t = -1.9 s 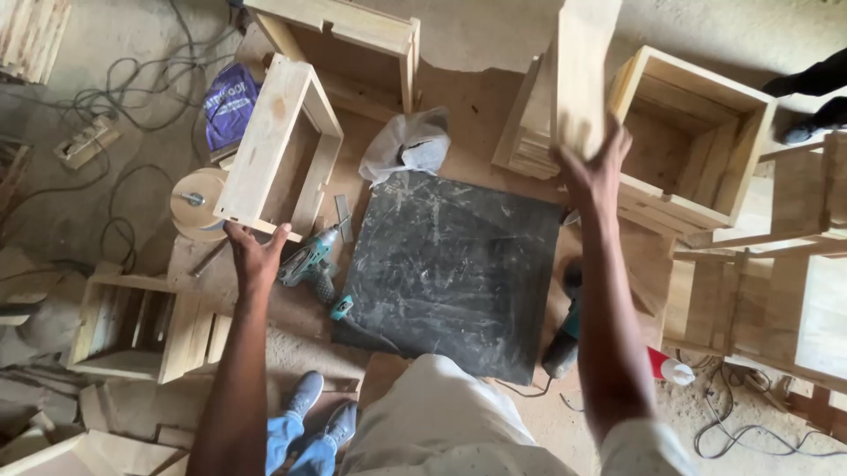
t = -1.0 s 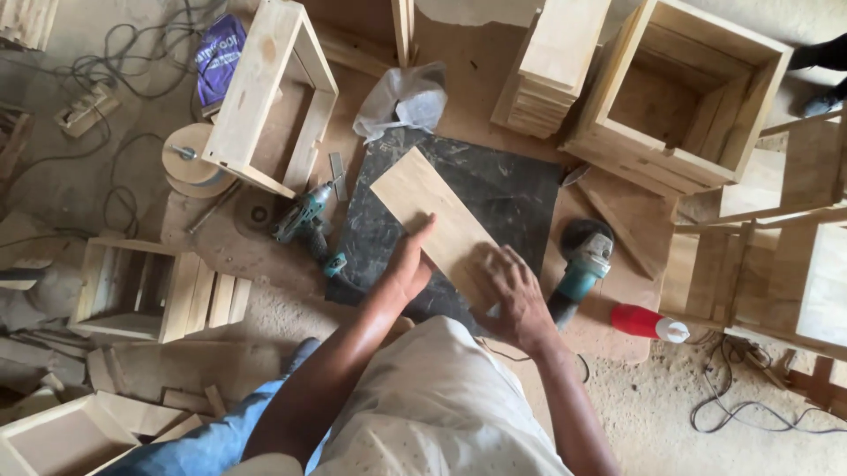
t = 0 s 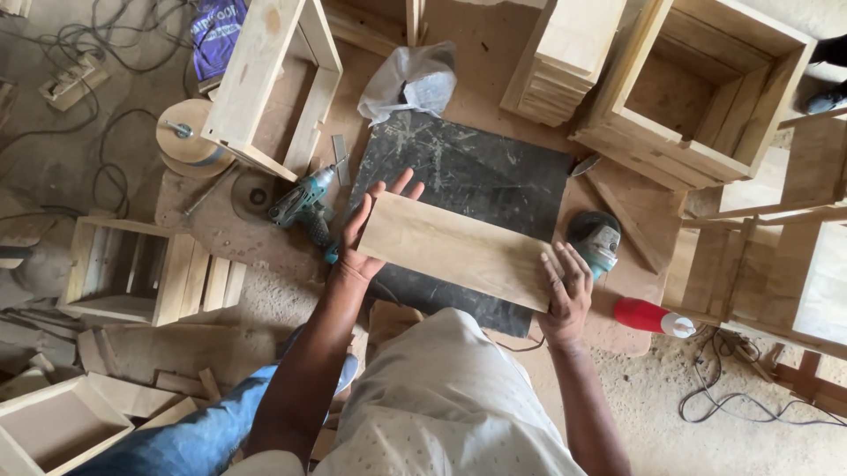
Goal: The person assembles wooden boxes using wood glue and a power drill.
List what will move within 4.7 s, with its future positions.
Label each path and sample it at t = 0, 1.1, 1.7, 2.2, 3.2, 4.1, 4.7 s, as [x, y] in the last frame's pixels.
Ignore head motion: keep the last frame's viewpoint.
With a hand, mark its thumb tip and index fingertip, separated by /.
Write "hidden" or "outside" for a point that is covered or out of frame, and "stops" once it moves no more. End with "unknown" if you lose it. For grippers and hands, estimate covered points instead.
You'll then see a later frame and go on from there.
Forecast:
open wooden drawer frame: [274, 79] [274, 79] [274, 79] [274, 79] [362, 109] [471, 168] [482, 174]
red glue bottle: [652, 317] [652, 317] [652, 317] [659, 321] [786, 325] [373, 91] [304, 54]
left hand: [364, 197]/[382, 184] [395, 248]/[390, 223] [382, 274]/[381, 253] [346, 244]/[337, 229] [320, 194]/[266, 161] [429, 181]/[418, 157] [414, 184]/[407, 160]
right hand: [543, 283]/[541, 253] [514, 266]/[522, 249] [674, 339]/[646, 316] [686, 311]/[666, 294] [742, 343]/[733, 294] [459, 157]/[509, 128] [411, 130]/[457, 111]

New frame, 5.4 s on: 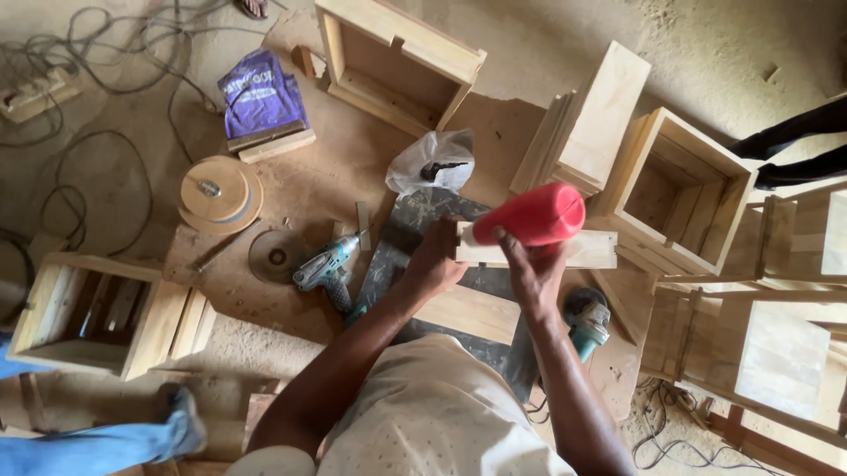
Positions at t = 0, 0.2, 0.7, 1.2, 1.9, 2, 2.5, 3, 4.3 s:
open wooden drawer frame: [536, 249] [535, 247] [534, 248] [534, 248] [526, 253] [523, 252] [517, 250] [514, 247] [522, 247]
red glue bottle: [532, 218] [549, 229] [540, 221] [544, 213] [601, 225] [609, 229] [676, 257] [690, 231] [708, 266]
right hand: [502, 234]/[523, 214] [518, 250]/[542, 221] [509, 236]/[538, 215] [512, 226]/[528, 211] [558, 234]/[585, 216] [572, 236]/[604, 220] [635, 256]/[682, 244] [644, 236]/[683, 226] [666, 263]/[724, 263]

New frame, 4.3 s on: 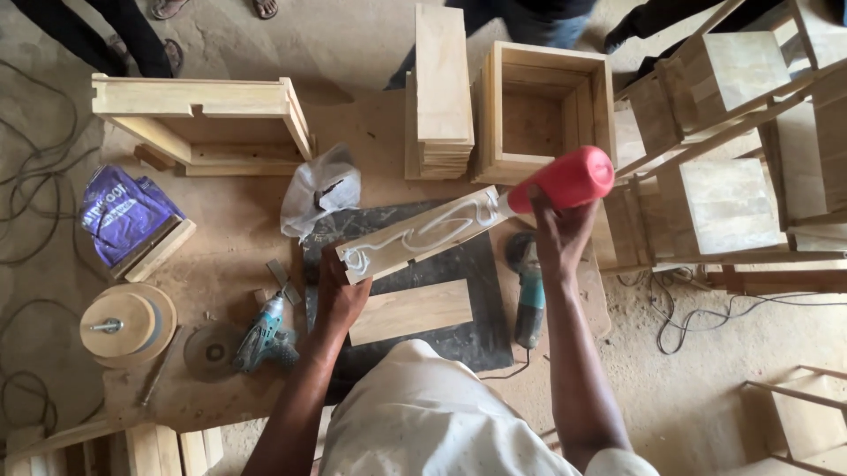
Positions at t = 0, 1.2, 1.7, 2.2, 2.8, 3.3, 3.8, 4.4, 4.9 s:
red glue bottle: [559, 184] [511, 186] [428, 219] [577, 244] [580, 294] [590, 284] [570, 303] stops
left hand: [367, 263]/[352, 243] [367, 264]/[348, 242] [362, 265]/[346, 242] [366, 261]/[349, 240] [360, 258]/[348, 239] [374, 273]/[337, 255] [376, 276]/[333, 259] [361, 289]/[329, 256] [373, 283]/[339, 246]
right hand: [531, 195]/[585, 167] [488, 197]/[535, 166] [406, 249]/[418, 214] [602, 233]/[582, 228] [591, 281]/[586, 279] [600, 292]/[568, 278] [379, 283]/[373, 275] [306, 295]/[295, 279] [517, 229]/[511, 211]

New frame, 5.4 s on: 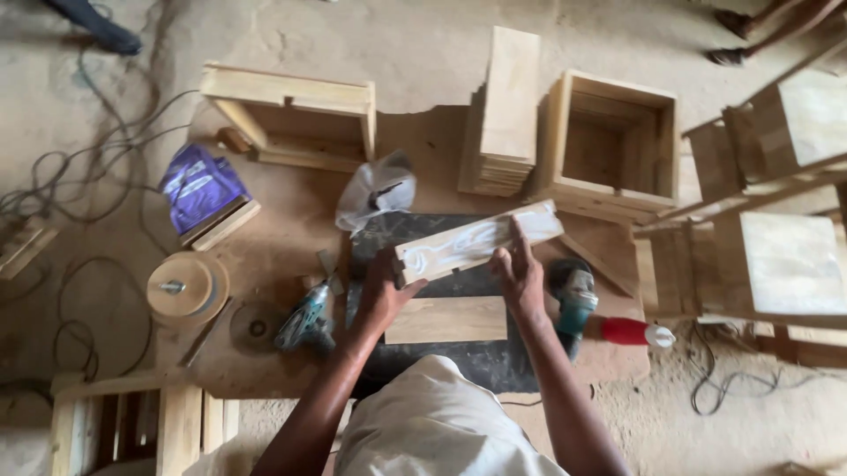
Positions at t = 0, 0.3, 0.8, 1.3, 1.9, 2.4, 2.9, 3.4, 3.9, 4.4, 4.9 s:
open wooden drawer frame: [478, 245] [469, 246] [463, 244] [461, 247] [451, 244] [444, 244] [440, 243] [439, 242] [448, 244] [453, 246] [459, 249]
left hand: [425, 284]/[405, 255] [418, 284]/[400, 262] [412, 284]/[389, 256] [406, 288]/[390, 263] [401, 284]/[386, 251] [397, 281]/[380, 254] [395, 279]/[376, 249] [396, 281]/[382, 256] [404, 283]/[386, 257] [415, 284]/[396, 262] [417, 285]/[404, 262]
right hand: [496, 250]/[513, 219] [403, 302]/[408, 257] [410, 296]/[428, 254] [409, 277]/[426, 239] [422, 250]/[451, 214] [448, 234]/[479, 197] [501, 218]/[532, 191] [506, 245]/[534, 212] [492, 245]/[513, 208] [497, 243]/[503, 203] [495, 229]/[505, 193]

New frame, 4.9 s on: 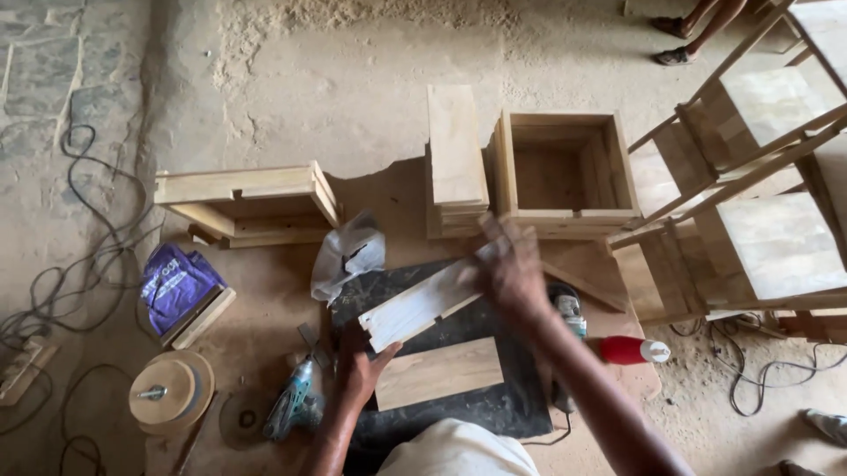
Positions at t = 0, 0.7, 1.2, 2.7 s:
open wooden drawer frame: [434, 299] [443, 291] [427, 299] [420, 288]
left hand: [398, 344]/[381, 324] [400, 345]/[376, 320] [391, 350]/[370, 324] [380, 339]/[358, 316]
right hand: [462, 275]/[465, 236] [403, 311]/[404, 261] [441, 287]/[462, 241] [469, 316]/[486, 275]

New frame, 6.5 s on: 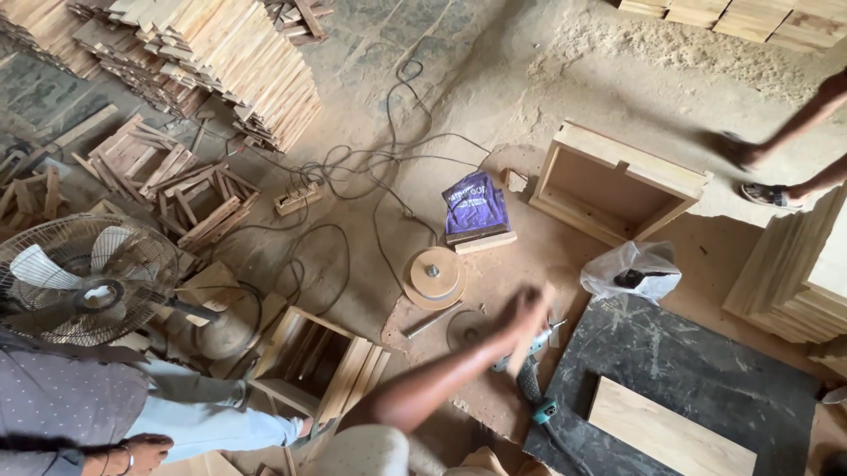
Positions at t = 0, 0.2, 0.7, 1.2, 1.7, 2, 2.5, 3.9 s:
open wooden drawer frame: hidden hidden outside outside outside outside outside [814, 468]
thin wooden strip: [531, 331] [554, 468] outside outside [700, 470] [701, 473] outside [727, 475]
left hand: [551, 295]/[547, 313] [581, 438]/[580, 441] outside outside outside/[697, 467] outside/[698, 467] outside/[702, 469] outside/[669, 433]

